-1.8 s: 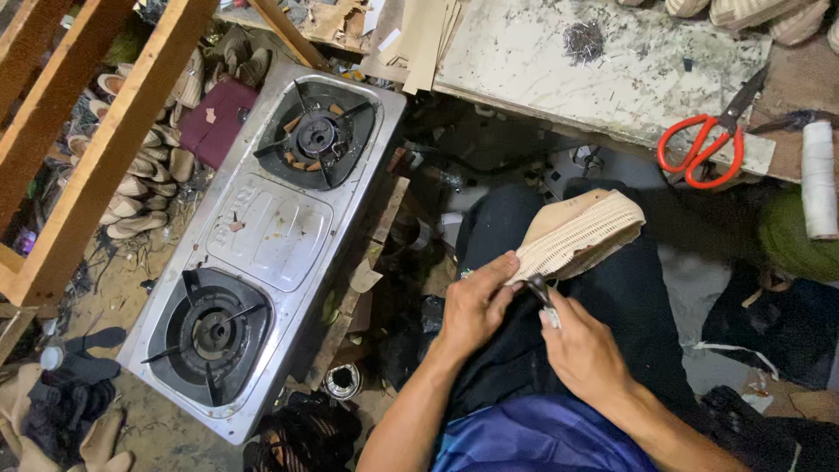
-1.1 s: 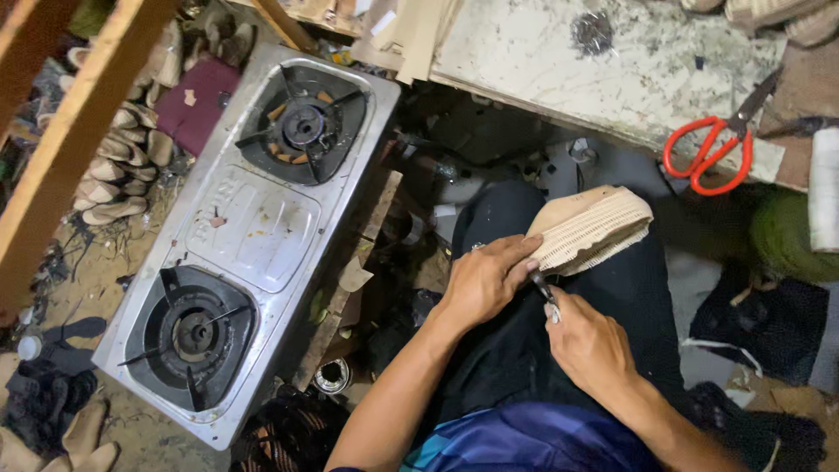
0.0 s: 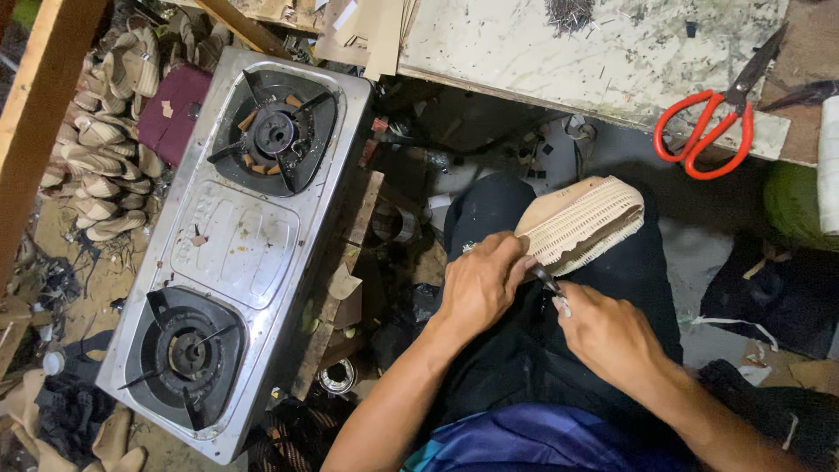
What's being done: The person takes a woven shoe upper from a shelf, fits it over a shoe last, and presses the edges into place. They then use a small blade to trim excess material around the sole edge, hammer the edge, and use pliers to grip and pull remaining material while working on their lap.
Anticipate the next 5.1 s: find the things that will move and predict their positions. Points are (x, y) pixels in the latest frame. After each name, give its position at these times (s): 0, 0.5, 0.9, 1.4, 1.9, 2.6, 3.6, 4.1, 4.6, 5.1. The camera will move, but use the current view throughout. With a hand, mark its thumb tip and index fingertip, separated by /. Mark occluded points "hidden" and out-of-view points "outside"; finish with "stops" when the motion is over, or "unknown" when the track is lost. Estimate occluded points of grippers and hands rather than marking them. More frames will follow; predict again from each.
beige woven shoe on a last: (577, 227) (571, 228) (565, 230) (590, 330) (500, 223) (212, 78) hidden hidden hidden hidden
beige woven shoe on a last: hidden hidden hidden hidden hidden hidden (550, 300) (592, 333) (582, 326) (590, 336)
metal pliers with white-wrapped handles: (557, 295) (577, 285) (612, 266) (682, 290) (608, 250) (252, 53) (651, 282) (648, 299) (648, 305) (671, 302)
left hand: (530, 262)/(523, 249) (512, 261)/(515, 229) (504, 266)/(506, 226) (500, 311)/(505, 261) (465, 270)/(449, 242) (409, 264)/(395, 237) (562, 286)/(533, 209) (614, 314)/(602, 237) (610, 275)/(614, 237) (629, 297)/(618, 241)
right hand: (563, 314)/(564, 292) (561, 296)/(565, 282) (596, 284)/(600, 275) (656, 323)/(647, 295) (567, 248)/(598, 218) (260, 70)/(241, 35) (637, 297)/(636, 301) (681, 328)/(651, 285) (657, 333)/(645, 278) (683, 324)/(656, 275)

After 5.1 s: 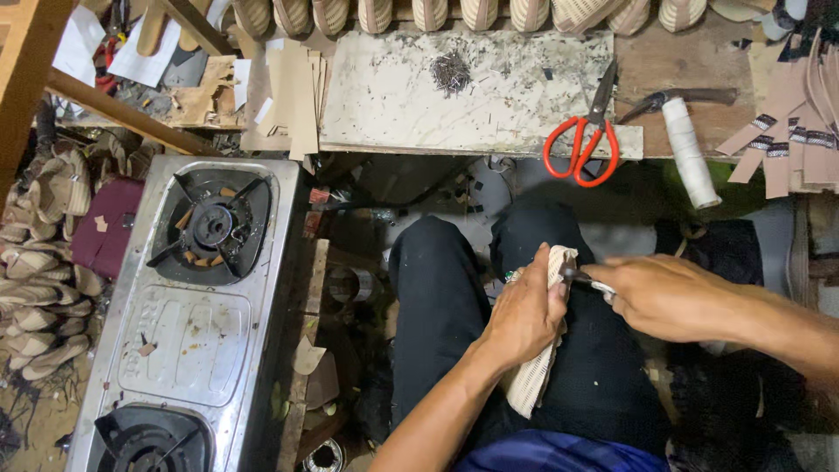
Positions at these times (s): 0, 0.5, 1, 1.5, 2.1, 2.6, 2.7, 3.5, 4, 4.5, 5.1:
metal pliers with white-wrapped handles: (596, 285) (582, 291) (590, 289) (587, 293) (590, 298) (575, 299) (569, 299) (579, 315) (579, 334) (571, 312) (660, 367)
left hand: (560, 289)/(540, 243) (545, 269)/(543, 239) (560, 283)/(541, 240) (552, 265)/(546, 239) (550, 269)/(544, 241) (550, 262)/(547, 242) (547, 257)/(548, 241) (554, 273)/(555, 255) (538, 297)/(550, 266) (536, 303)/(549, 262) (506, 269)/(540, 263)
right hand: (612, 301)/(578, 264) (594, 312)/(577, 265) (611, 312)/(592, 265) (584, 312)/(578, 270) (588, 315)/(580, 283) (578, 320)/(579, 270) (570, 321)/(575, 271) (582, 341)/(585, 286) (578, 348)/(570, 303) (575, 334)/(589, 324) (599, 344)/(591, 330)

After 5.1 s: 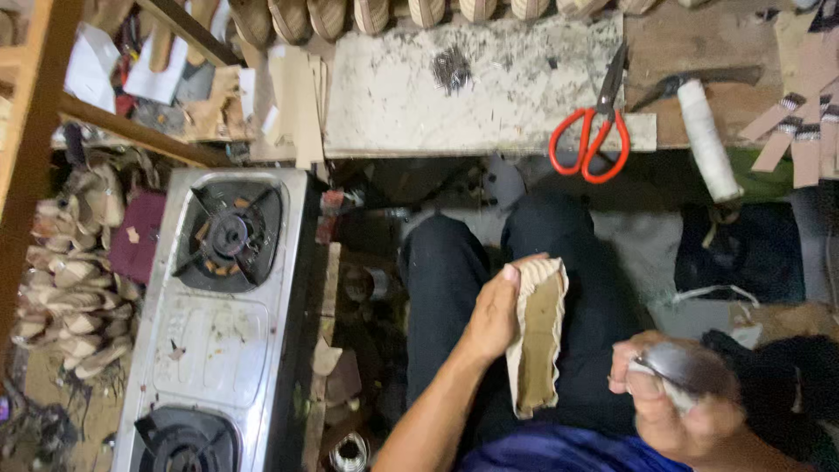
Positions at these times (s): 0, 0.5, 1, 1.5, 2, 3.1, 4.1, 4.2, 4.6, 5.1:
beige woven shoe on a last: (536, 337) (557, 359) (577, 364) (537, 334) (457, 293) (474, 317) (483, 327) (479, 321) (486, 324) (488, 328)
metal pliers with white-wrapped handles: (669, 376) (636, 354) (650, 342) (599, 335) (499, 290) (523, 315) (529, 329) (516, 333) (535, 367) (536, 363)
left hand: (511, 271)/(548, 263) (553, 317)/(564, 288) (577, 343)/(582, 307) (520, 320)/(532, 280) (419, 279)/(429, 241) (467, 314)/(465, 265) (471, 333)/(471, 275) (458, 325)/(466, 280) (468, 342)/(470, 300) (487, 364)/(484, 312)
right hand: (603, 352)/(596, 335) (624, 357)/(621, 370) (661, 369)/(647, 357) (595, 349)/(585, 306) (518, 295)/(479, 255) (534, 327)/(497, 275) (540, 342)/(510, 292) (516, 338)/(494, 295) (530, 383)/(515, 363) (547, 386)/(510, 331)

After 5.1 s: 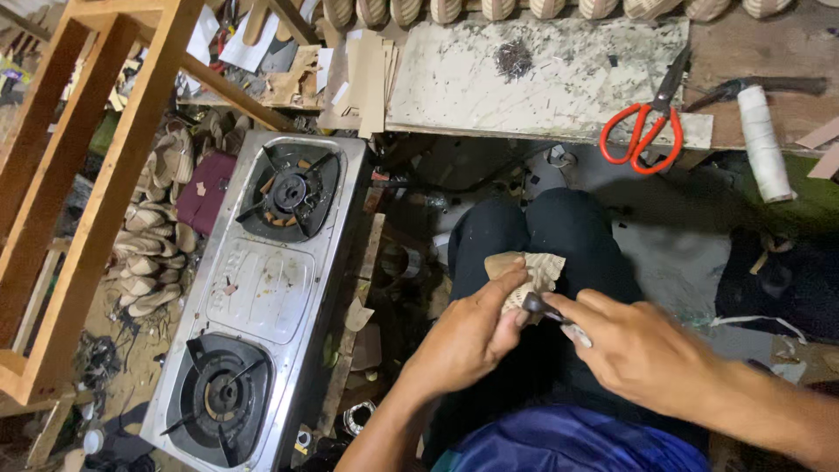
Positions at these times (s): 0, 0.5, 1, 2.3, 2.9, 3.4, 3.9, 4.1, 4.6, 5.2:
metal pliers with white-wrapped handles: (566, 326) (542, 335) (566, 356) (555, 370) (545, 353) (535, 371) (540, 351) (534, 349) (529, 381) (538, 360)
left hand: (521, 313)/(523, 269) (505, 296)/(512, 268) (513, 335)/(513, 291) (505, 343)/(509, 301) (503, 325)/(508, 297) (490, 330)/(494, 295) (490, 322)/(493, 289) (491, 315)/(497, 291) (491, 326)/(498, 295) (496, 329)/(502, 300)
right hand: (574, 349)/(544, 295) (544, 348)/(538, 310) (572, 367)/(551, 363) (555, 380)/(533, 385) (547, 365)/(546, 351) (535, 369)/(514, 366) (531, 357)/(539, 362) (530, 351)/(534, 348) (530, 372)/(510, 374) (538, 371)/(539, 367)

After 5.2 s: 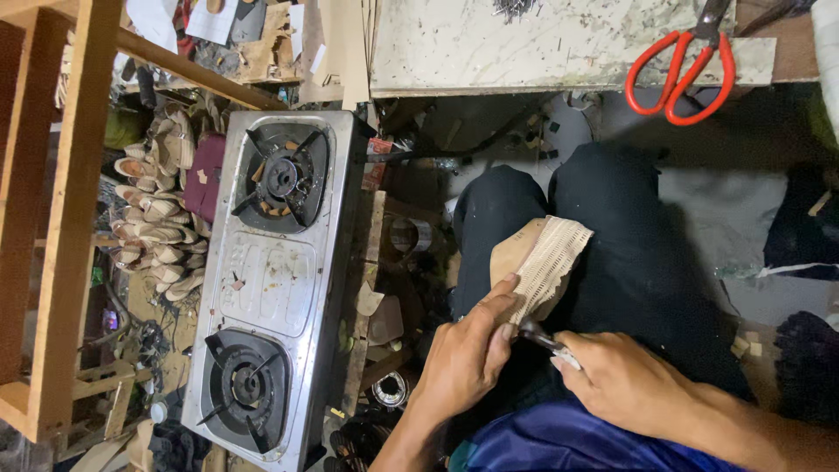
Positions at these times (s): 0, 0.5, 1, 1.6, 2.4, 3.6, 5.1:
beige woven shoe on a last: (535, 273) (533, 269) (528, 256) (537, 260) (489, 272) (539, 261) (560, 261)
metal pliers with white-wrapped handles: (558, 350) (566, 341) (564, 319) (576, 357) (585, 194) (592, 17) (592, 17)
hammer with white-wrapped handle: (831, 46) (831, 46) (831, 46) (831, 46) (831, 46) outside (768, 158)
left hand: (506, 329)/(511, 296) (492, 298)/(499, 269) (475, 271)/(481, 241) (509, 309)/(510, 262) (444, 282)/(462, 257) (475, 174)/(522, 179) (546, 147)/(580, 173)
right hand: (558, 365)/(560, 359) (564, 355)/(549, 340) (535, 321)/(539, 328) (571, 366)/(562, 360) (585, 212)/(572, 179) (775, 21)/outside (683, 206)/(690, 157)

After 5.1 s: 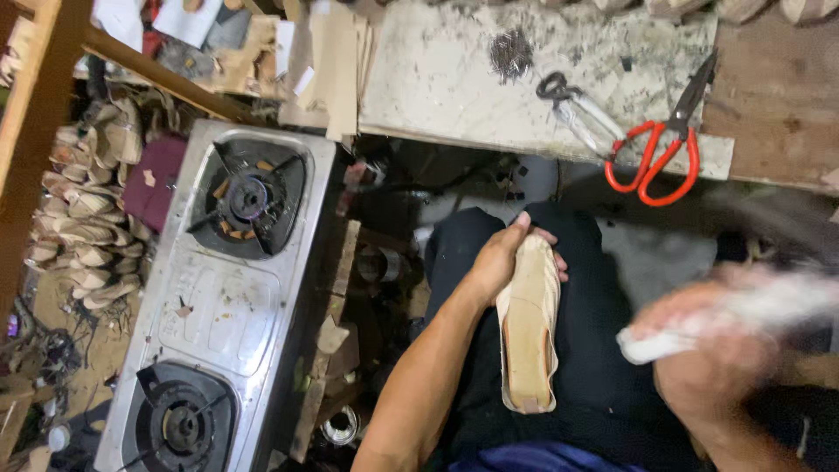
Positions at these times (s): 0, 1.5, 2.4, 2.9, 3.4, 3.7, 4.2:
beige woven shoe on a last: (528, 324) (532, 327) (517, 359) (510, 363) (501, 370) (520, 350) (531, 364)
hammer with white-wrapped handle: (741, 312) (599, 282) (630, 336) (740, 208) (805, 164) (803, 180) (803, 180)
left hand: (524, 215)/(552, 242) (521, 208)/(561, 237) (486, 259)/(534, 285) (464, 265)/(509, 280) (440, 283)/(494, 292) (415, 258)/(477, 247) (456, 260)/(508, 244)
right hand: (656, 317)/(662, 270) (590, 309)/(606, 302) (617, 372)/(605, 334) (710, 239)/(745, 207) (751, 223)/(793, 174) (588, 367)/(552, 336) (541, 450)/(573, 381)

